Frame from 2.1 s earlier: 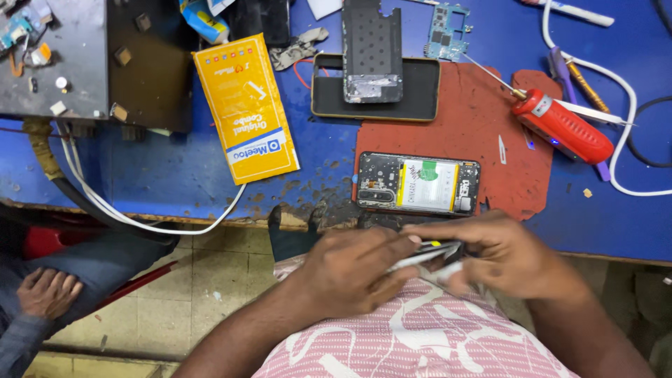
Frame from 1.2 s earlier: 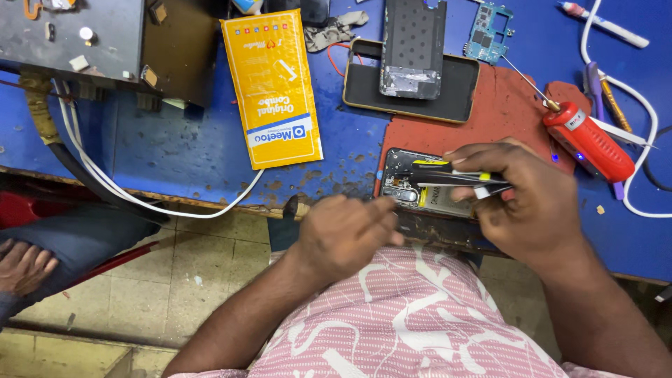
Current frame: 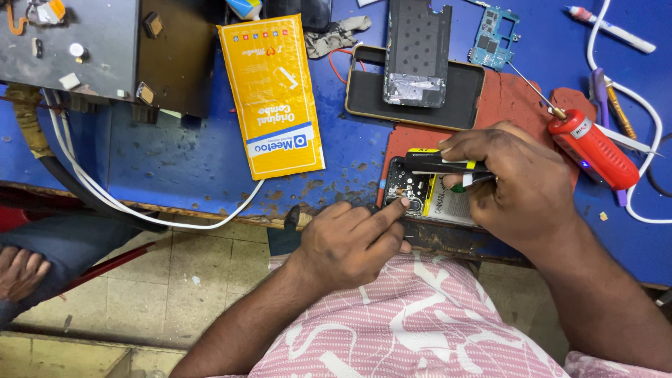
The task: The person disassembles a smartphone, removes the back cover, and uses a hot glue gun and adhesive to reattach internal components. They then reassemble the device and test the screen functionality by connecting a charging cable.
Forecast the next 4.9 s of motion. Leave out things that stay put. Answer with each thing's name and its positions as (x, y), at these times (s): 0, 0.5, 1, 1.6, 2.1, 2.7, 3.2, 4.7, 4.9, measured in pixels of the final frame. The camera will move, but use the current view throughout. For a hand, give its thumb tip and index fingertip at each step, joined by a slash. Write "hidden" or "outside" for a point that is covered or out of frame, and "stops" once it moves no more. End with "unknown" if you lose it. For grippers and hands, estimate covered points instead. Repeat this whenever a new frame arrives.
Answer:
black and white glue tube: (445, 164) (456, 163) (483, 171) (516, 181) (549, 189) (566, 199) (560, 225) (502, 235) (489, 230)
left hand: (412, 242)/(386, 235) (411, 239)/(383, 238) (412, 242)/(387, 236) (411, 239)/(391, 232) (406, 240)/(395, 232) (406, 239)/(396, 229) (407, 237)/(400, 227) (398, 239)/(391, 230) (394, 239)/(389, 229)
right hand: (448, 166)/(459, 156) (463, 166)/(471, 156) (493, 167)/(503, 165) (543, 180)/(541, 176) (573, 188)/(578, 186) (597, 204)/(600, 202) (593, 233)/(583, 219) (504, 236)/(524, 238) (490, 232)/(508, 230)

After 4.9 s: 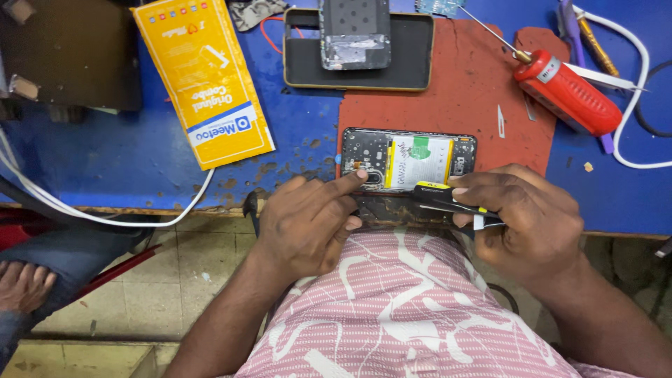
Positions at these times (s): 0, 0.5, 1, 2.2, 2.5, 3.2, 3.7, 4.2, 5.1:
black and white glue tube: (453, 200) (427, 200) (432, 194) (431, 148) (428, 152) (419, 155) (414, 170) (403, 174) (403, 161)
left hand: (354, 219)/(346, 209) (346, 216)/(332, 210) (317, 209)/(312, 204) (307, 187)/(312, 181) (302, 185)/(299, 179) (304, 180)/(301, 175) (299, 193)/(294, 189) (309, 201)/(299, 198) (311, 208)/(291, 202)
right hand: (456, 201)/(470, 197) (432, 200)/(443, 196) (442, 192)/(452, 189) (445, 155)/(448, 138) (461, 159)/(447, 137) (446, 164)/(438, 144) (423, 173)/(436, 162) (406, 175)/(424, 165) (415, 162)/(424, 156)

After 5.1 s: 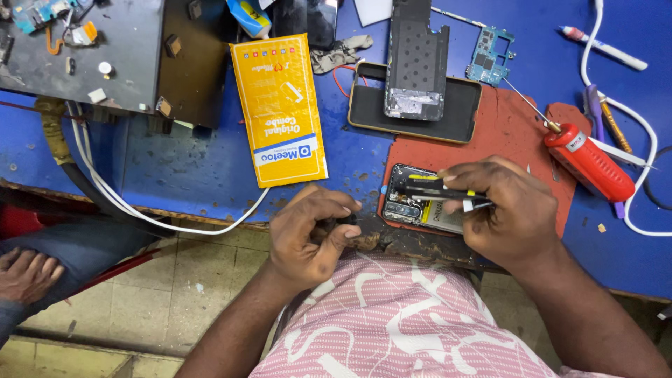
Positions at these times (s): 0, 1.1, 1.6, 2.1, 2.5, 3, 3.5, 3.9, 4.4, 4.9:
black and white glue tube: (441, 189) (465, 177) (496, 186) (494, 180) (483, 183) (502, 197) (573, 154) (559, 119) (559, 127) (559, 135)
phone back cover: (417, 61) (417, 61) (417, 61) (417, 61) (417, 61) (417, 61) (438, 48) (425, 8) (561, 173) (497, 142)
small black glue cap: hidden hidden (349, 211) (414, 174) (425, 176) (431, 187) (497, 120) (505, 84) (504, 90) (504, 97)
left hand: (358, 222)/(341, 214) (361, 221)/(347, 216) (354, 214)/(342, 207) (405, 184)/(406, 169) (417, 188)/(415, 174) (438, 202)/(425, 187) (427, 86)/(402, 31) (410, 55)/outside (505, 177)/(514, 146) (269, 259)/(271, 249)
right hand: (450, 191)/(463, 187) (473, 175)/(488, 173) (513, 188)/(522, 185) (503, 184)/(504, 160) (488, 186)/(489, 161) (502, 205)/(524, 182) (572, 157)/(602, 152) (518, 151)/(544, 140) (420, 120)/(417, 60) (484, 190)/(490, 130)

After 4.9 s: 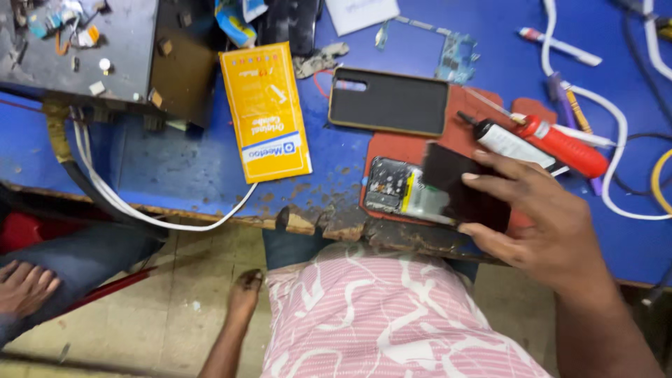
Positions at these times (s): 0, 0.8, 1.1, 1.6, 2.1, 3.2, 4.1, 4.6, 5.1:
smartphone: (418, 192) (418, 192) (418, 192) (418, 192) (444, 213) (458, 221) (460, 220) (456, 219) (453, 223)
phone back cover: (468, 189) (430, 207) (428, 207) (434, 208) (445, 210) (465, 218) (471, 219) (467, 218) (462, 223)
left hand: (258, 272)/(262, 263) (272, 243)/(293, 246) (272, 243)/(291, 245) (315, 267)/(320, 260) (401, 238)/(415, 213) (430, 237)/(436, 211) (431, 237)/(440, 213) (432, 238)/(441, 213) (433, 253)/(441, 213)
right hand: (462, 234)/(471, 180) (436, 252)/(440, 210) (433, 252)/(436, 208) (451, 262)/(454, 229) (447, 265)/(438, 238) (477, 276)/(472, 261) (483, 269)/(491, 245) (470, 266)/(480, 242) (467, 267)/(479, 246)

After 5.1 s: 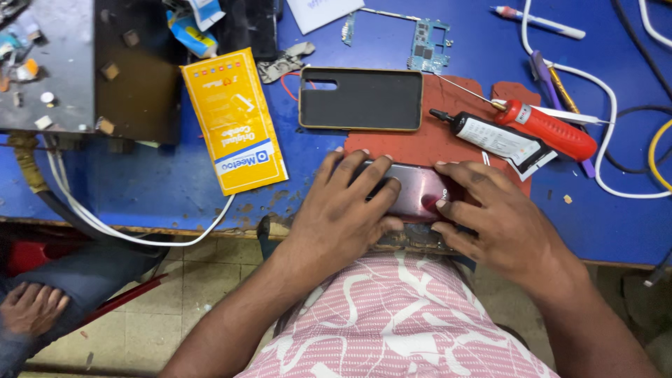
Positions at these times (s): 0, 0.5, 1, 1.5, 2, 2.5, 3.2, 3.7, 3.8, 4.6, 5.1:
smartphone: (404, 192) (406, 197) (418, 200) (405, 176) (397, 181) (390, 183) (392, 188) (389, 202) (391, 202) (408, 88) (412, 100)
yellow Meetoo package: (234, 122) (234, 122) (234, 122) (234, 122) (234, 122) (234, 122) (234, 122) (234, 122) (234, 122) (246, 136) (239, 114)
left hand: (397, 227)/(393, 184) (401, 231)/(399, 190) (411, 232)/(408, 174) (370, 157)/(365, 135) (361, 148)/(359, 129) (359, 150)/(357, 130) (373, 159)/(374, 132) (375, 187)/(363, 141) (371, 204)/(359, 152) (228, 220)/(218, 194) (261, 184)/(234, 154)
right hand: (437, 230)/(443, 206) (433, 235)/(451, 210) (452, 211)/(446, 194) (423, 209)/(425, 198) (420, 213)/(437, 166) (418, 214)/(439, 163) (414, 213)/(415, 175) (398, 222)/(395, 184) (403, 222)/(398, 182) (401, 111)/(393, 104) (401, 127)/(398, 99)

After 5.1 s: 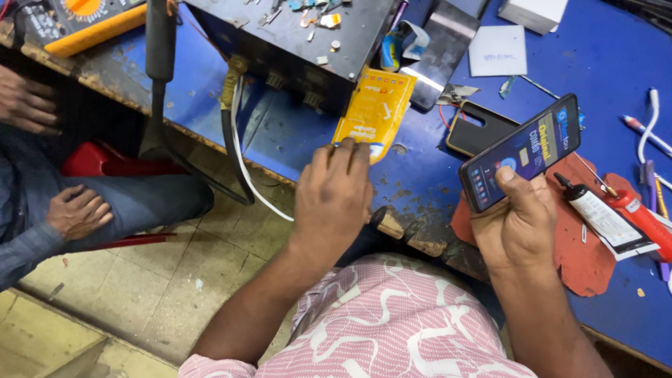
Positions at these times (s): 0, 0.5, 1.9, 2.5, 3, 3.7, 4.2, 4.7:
smartphone: (521, 153) (535, 155) (523, 152) (535, 155) (549, 160) (495, 170) (466, 176) (462, 178)
yellow Meetoo package: (373, 113) (455, 34) (484, 45) stops
white charging cable: (252, 189) (252, 189) (287, 191) (286, 189) (282, 184) (268, 187) stops
left hand: (367, 174)/(364, 141) (435, 119)/(442, 81) (469, 197)/(468, 190) (470, 199)/(467, 193) (462, 200)/(459, 203) (428, 199)/(430, 181) (425, 206)/(423, 184) (426, 207)/(426, 189)
right hand: (506, 170)/(506, 149) (514, 177)/(518, 154) (529, 169)/(506, 157) (521, 172)/(509, 158) (512, 187)/(527, 165) (456, 199)/(467, 178) (439, 203)/(449, 174) (446, 205)/(452, 173)

